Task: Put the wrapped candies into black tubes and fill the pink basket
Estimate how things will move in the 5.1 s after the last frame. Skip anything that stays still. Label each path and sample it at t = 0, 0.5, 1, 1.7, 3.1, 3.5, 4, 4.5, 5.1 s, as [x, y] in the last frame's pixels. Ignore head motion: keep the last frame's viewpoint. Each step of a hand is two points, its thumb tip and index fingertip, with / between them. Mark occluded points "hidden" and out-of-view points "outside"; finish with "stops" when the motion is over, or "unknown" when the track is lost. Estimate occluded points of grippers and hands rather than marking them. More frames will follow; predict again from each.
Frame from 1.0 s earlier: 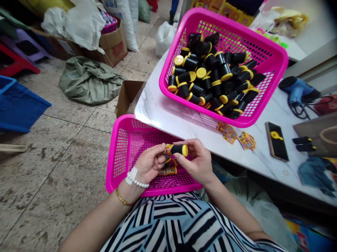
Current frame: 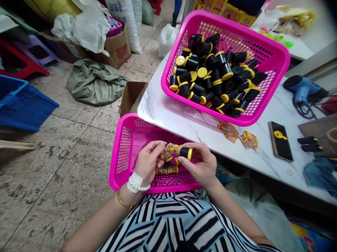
black tube with yellow cap: [185, 153] [177, 159] [172, 160] [176, 164] [182, 159] stops
yellow printed candy wrapper sleeve: [173, 150] [173, 158] [170, 159] [173, 163] [182, 159] stops
yellow printed candy wrapper sleeve: hidden hidden hidden hidden [215, 132] [184, 155] [184, 150] [179, 147] [178, 153]
left hand: [167, 145]/[166, 144] [183, 162]/[179, 155] [180, 160]/[179, 155] [179, 152]/[176, 161] [187, 148]/[182, 145] [185, 152]/[183, 152] [179, 152]/[179, 148] [178, 151]/[178, 149] [180, 150]/[175, 156]
right hand: [179, 159]/[185, 148] [182, 165]/[182, 148] [180, 167]/[182, 154] [184, 175]/[181, 159] [215, 136]/[212, 137] [187, 153]/[186, 149] [189, 149]/[187, 157] [181, 151]/[180, 156] [220, 93]/[235, 92]

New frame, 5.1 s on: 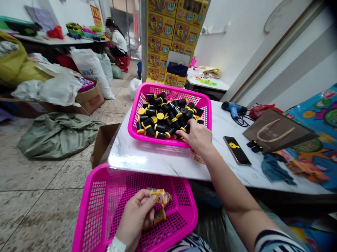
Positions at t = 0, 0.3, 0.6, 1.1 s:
yellow printed candy wrapper sleeve: [157, 196] [156, 199] [146, 190] [152, 189]
black tube with yellow cap: hidden hidden [182, 146] [163, 184]
left hand: [158, 193]/[156, 200] [154, 194]/[154, 197] [144, 190]/[146, 190] [150, 189]/[150, 190]
right hand: [179, 129]/[189, 126] [179, 127]/[190, 122] [179, 150]/[182, 141] [165, 187]/[160, 179]

